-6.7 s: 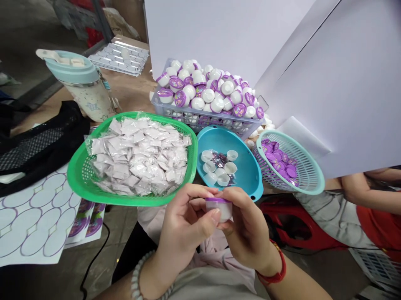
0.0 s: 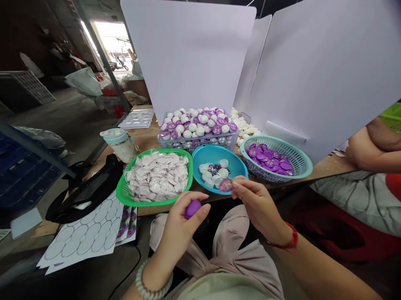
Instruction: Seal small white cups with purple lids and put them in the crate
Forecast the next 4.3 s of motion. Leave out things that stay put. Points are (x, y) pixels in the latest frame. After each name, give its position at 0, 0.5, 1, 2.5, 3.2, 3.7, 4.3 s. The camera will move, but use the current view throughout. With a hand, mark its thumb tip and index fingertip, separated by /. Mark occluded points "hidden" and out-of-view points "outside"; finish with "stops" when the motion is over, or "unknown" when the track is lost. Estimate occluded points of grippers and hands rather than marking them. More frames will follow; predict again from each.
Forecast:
purple lid: (192, 208) (191, 206) (191, 210) (187, 202) (191, 208) (193, 205) (199, 210)
round purple sticker: (226, 185) (206, 193) hidden (189, 206) (192, 208) (193, 205) (199, 210)
left hand: (206, 205)/(206, 201) (203, 198)/(205, 204) (198, 209)/(200, 196) (196, 214)/(194, 186) (194, 206)/(198, 191) (193, 205)/(194, 193) (201, 209)/(200, 197)
right hand: (232, 184)/(232, 194) (210, 193)/(209, 175) (215, 197)/(213, 202) (188, 202)/(194, 203) (191, 202)/(198, 181) (194, 225)/(194, 193) (196, 231)/(193, 203)

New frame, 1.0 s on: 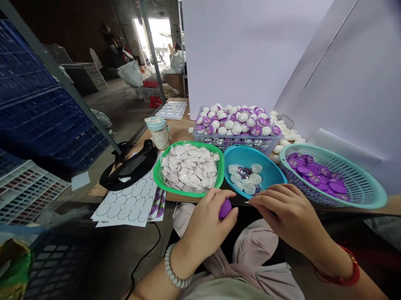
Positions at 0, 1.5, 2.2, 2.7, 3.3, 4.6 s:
purple lid: (225, 208) (227, 201) (230, 207) (232, 205) (238, 211) (236, 210)
round purple sticker: hidden (230, 205) (231, 208) (232, 205) (238, 211) (236, 210)
left hand: (233, 210)/(236, 197) (236, 215)/(236, 185) (234, 206)/(238, 192) (233, 205)/(234, 193) (242, 212)/(242, 198) (242, 211)/(238, 201)
right hand: (255, 202)/(251, 207) (232, 201)/(236, 203) (230, 201)/(240, 181) (229, 224)/(232, 193) (233, 232)/(230, 203) (237, 221)/(225, 198)

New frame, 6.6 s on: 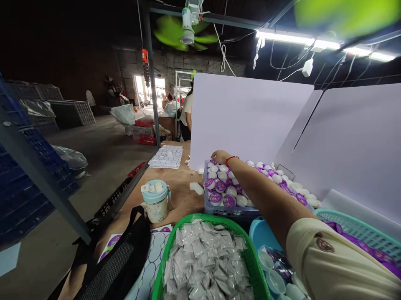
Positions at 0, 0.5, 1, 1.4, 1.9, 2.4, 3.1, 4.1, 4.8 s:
small white cup: hidden hidden hidden hidden (301, 279) (300, 276) outside outside outside
right hand: (211, 161)/(212, 159) (212, 159)/(213, 155) (299, 252)/(286, 247) (304, 266)/(297, 268) (312, 259)/(314, 265) (325, 263)/(308, 241) (296, 255)/(287, 251) (271, 254)/(264, 251) (325, 292)/(321, 292)

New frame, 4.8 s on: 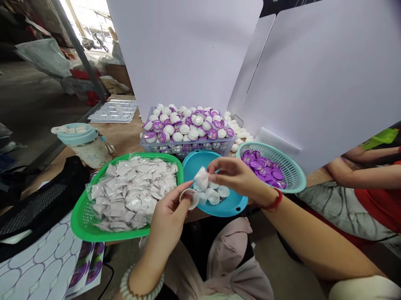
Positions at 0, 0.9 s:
small white cup: (189, 199) (216, 205)
small white sachet: (201, 178) (216, 203)
left hand: (196, 192)/(195, 182) (223, 196)/(214, 193)
right hand: (206, 176)/(206, 177) (252, 167)/(254, 163)

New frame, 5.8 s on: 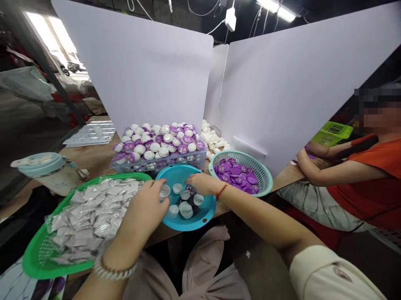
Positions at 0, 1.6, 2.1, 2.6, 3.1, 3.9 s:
small white cup: (164, 192) (150, 196) (145, 198) (150, 194) (149, 198) (158, 205)
left hand: (161, 193)/(164, 180) (151, 194)/(159, 185) (153, 189)/(150, 182) (158, 188)/(152, 188) (157, 191)/(155, 189) (165, 195)/(166, 193)

